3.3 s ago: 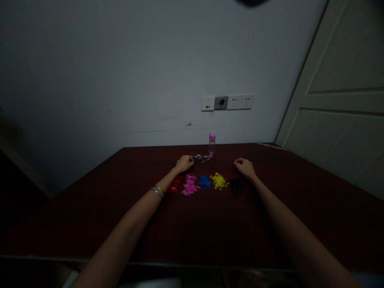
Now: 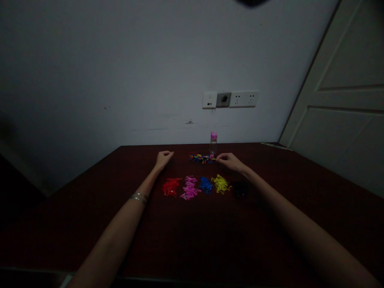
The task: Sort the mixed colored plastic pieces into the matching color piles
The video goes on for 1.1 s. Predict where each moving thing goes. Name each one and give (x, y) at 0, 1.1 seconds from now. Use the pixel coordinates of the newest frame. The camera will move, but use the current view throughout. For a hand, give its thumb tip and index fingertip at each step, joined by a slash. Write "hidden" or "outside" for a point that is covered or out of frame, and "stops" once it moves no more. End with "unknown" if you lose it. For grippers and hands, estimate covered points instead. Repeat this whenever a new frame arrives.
left hand: (174, 153)/(174, 156) (207, 164)/(207, 165)
right hand: (216, 160)/(217, 163) (213, 167)/(212, 169)

